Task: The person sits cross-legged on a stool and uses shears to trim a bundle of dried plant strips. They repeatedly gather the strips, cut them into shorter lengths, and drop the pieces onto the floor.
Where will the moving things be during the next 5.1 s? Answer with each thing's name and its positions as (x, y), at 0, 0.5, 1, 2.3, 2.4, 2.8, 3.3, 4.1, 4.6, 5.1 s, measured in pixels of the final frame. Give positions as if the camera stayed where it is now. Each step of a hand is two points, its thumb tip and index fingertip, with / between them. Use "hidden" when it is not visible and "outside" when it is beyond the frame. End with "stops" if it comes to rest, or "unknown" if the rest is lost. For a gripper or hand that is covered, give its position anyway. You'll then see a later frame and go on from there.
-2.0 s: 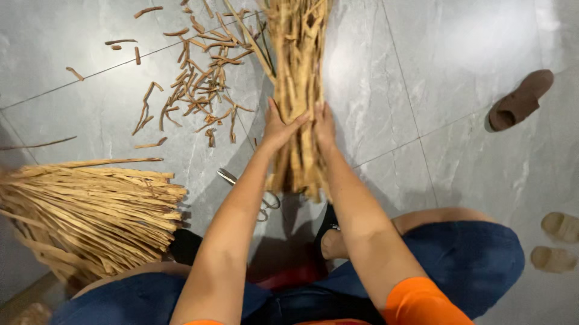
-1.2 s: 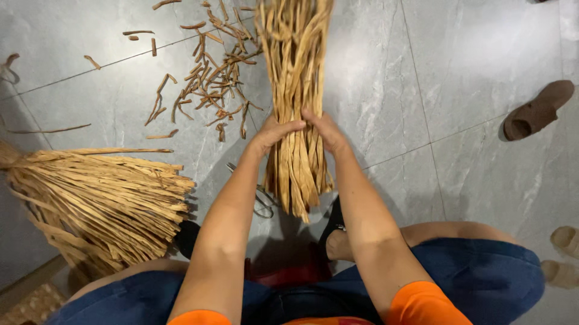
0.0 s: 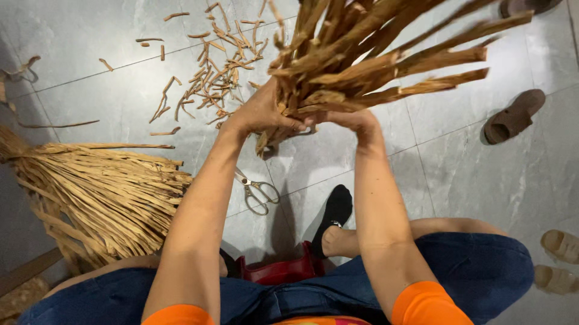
bundle of trimmed dried strips: (312, 81) (311, 81) (304, 82) (294, 68) (297, 72) (266, 105) (179, 104) (152, 83) (146, 71) (171, 89)
single flat dried strip: hidden hidden hidden hidden hidden hidden hidden hidden (178, 172) (299, 57)
left hand: (307, 133)/(302, 62) (309, 116)/(305, 63) (310, 115)/(312, 60) (305, 66)/(301, 38) (308, 76)/(292, 31) (284, 106)/(282, 83) (87, 31)/(91, 34) (67, 28)/(77, 40) (32, 26)/(44, 32) unknown
right hand: (317, 113)/(310, 82) (305, 110)/(304, 84) (326, 81)/(317, 63) (263, 63)/(273, 26) (267, 62)/(274, 29) (240, 78)/(237, 46) (264, 77)/(256, 56) (175, 141)/(184, 136) (203, 185)/(217, 185) (335, 92)/(331, 80)

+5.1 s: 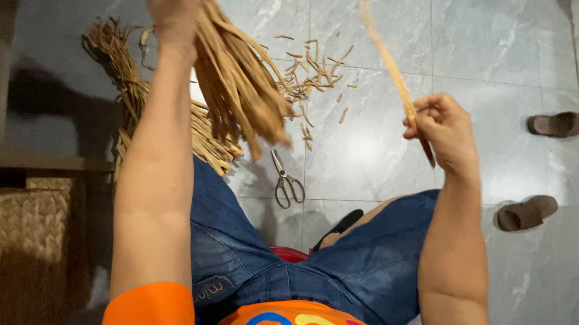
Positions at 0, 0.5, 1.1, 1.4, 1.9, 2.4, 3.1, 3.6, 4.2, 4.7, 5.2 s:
bundle of trimmed dried strips: (290, 74) (338, 92) (324, 77) (339, 100) (358, 113) (346, 119) (334, 113) (332, 108) (334, 110) (327, 111) (323, 110)
single flat dried strip: (398, 81) (325, 52) (326, 58) (346, 75) (350, 87) (356, 77) (347, 103) (353, 107) (354, 98) (341, 107) (339, 99)
right hand: (416, 114)/(416, 105) (398, 93)/(392, 81) (374, 121)/(365, 109) (356, 117)/(352, 102) (346, 110)/(346, 108) (354, 96)/(350, 92) (359, 97)/(350, 83) (357, 98)/(358, 107) (364, 87)/(374, 87) (344, 116)/(346, 122) (334, 111)/(345, 102)

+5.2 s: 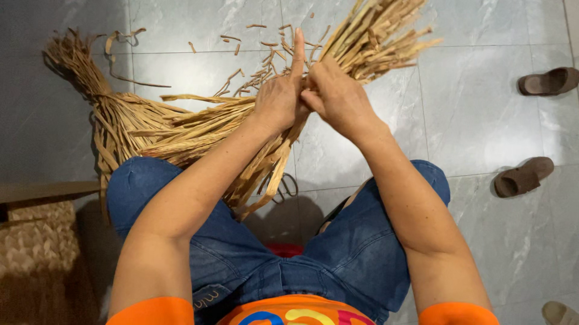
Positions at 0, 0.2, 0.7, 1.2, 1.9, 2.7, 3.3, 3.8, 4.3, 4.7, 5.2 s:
bundle of trimmed dried strips: (297, 97) (304, 99) (305, 102) (299, 94) (297, 86) (298, 76) (310, 74) (310, 75) (296, 37) (314, 55) (250, 45)
single flat dried strip: (308, 83) (311, 85) (318, 88) (308, 82) (304, 74) (309, 62) (308, 66) (312, 70) hidden hidden hidden
left hand: (306, 99)/(291, 34) (318, 108)/(298, 39) (317, 90)/(310, 44) (312, 98)/(301, 41) (301, 93)/(295, 33) (302, 80)/(291, 23) (325, 80)/(321, 46) (327, 84)/(318, 39) (303, 25)/outside (333, 39)/outside (227, 36)/(205, 18)
right hand: (305, 96)/(314, 85) (311, 85)/(321, 78) (323, 83)/(330, 81) (317, 90)/(322, 77) (315, 84)/(314, 73) (318, 65)/(325, 54) (319, 76)/(316, 68) (336, 83)/(319, 67) (312, 114)/(318, 48) (317, 88)/(325, 43) (360, 60)/(356, 50)

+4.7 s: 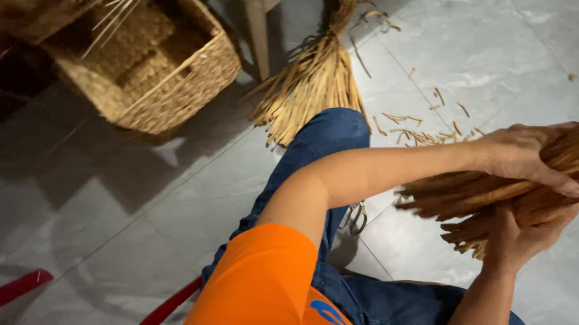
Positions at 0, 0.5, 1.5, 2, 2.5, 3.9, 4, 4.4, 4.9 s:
bundle of trimmed dried strips: (534, 181) (491, 114) outside hidden hidden hidden hidden hidden hidden
bundle of dried strips with dark ends: (318, 65) (318, 65) (318, 65) (318, 65) (318, 65) (346, 62) (365, 66) (459, 96) (547, 190)
metal shears: (356, 212) (356, 212) (356, 212) (356, 212) (356, 212) (352, 186) (356, 184) (482, 167) outside
thin twisted dried binding strip: (333, 34) (333, 34) (333, 34) (333, 34) hidden hidden hidden (531, 79) outside
left hand: (572, 194)/outside (492, 92)/(489, 60) outside unknown
right hand: (505, 202)/(569, 191) (532, 212)/(537, 202) (505, 204)/(503, 192) (516, 201)/(513, 195) (510, 196)/(506, 189) (338, 207)/(355, 196) (341, 203)/(355, 195) (438, 171)/(445, 168) outside

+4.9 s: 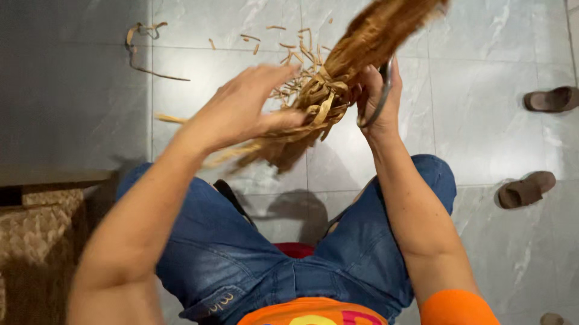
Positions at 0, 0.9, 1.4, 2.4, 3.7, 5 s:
bundle of dried strips with dark ends: (330, 81) (296, 69) (299, 78) (286, 80) (277, 77) (265, 73)
metal shears: (385, 81) (392, 70) (344, 82) (315, 93) (344, 72) (312, 86)
thin twisted dried binding strip: (329, 83) (292, 78) hidden hidden (295, 91) (283, 91)
left hand: (296, 124)/(293, 67) (281, 42)/(312, 48) (314, 82)/(293, 24) (294, 47)/(297, 50) (289, 48)/(286, 46) (277, 49)/(275, 39)
right hand: (366, 68)/(368, 50) (356, 83)/(371, 67) (309, 105)/(323, 83) (310, 97)/(313, 75) (315, 94)/(332, 77) (285, 113)/(306, 82)

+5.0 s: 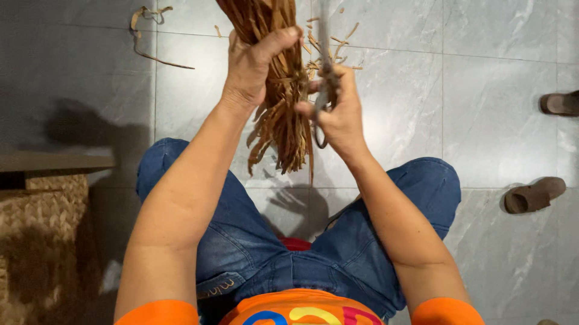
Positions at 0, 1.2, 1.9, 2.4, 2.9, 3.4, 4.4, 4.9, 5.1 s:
bundle of dried strips with dark ends: (276, 63) (252, 69) (284, 71) (279, 69) (281, 69) (274, 69) hidden hidden (136, 104)
metal shears: (326, 79) (385, 68) (346, 71) (382, 76) (337, 75) (342, 69) (366, 85) (383, 57) (392, 64)
thin twisted dried binding strip: (297, 81) (308, 78) (303, 93) (305, 84) (292, 95) (284, 122) (330, 87) (228, 80) (228, 80)
left hand: (290, 37)/(289, 26) (270, 36)/(269, 28) (304, 51)/(299, 41) (294, 42)/(293, 28) (303, 45)/(300, 36) (292, 74)/(297, 54) unknown
right hand: (297, 105)/(321, 73) (354, 71)/(366, 61) (322, 81)/(339, 71) (376, 62)/(370, 59) (310, 92)/(329, 74) (328, 83)/(339, 73) (354, 91)/(365, 86) (364, 65)/(378, 48) (372, 77)/(386, 59)

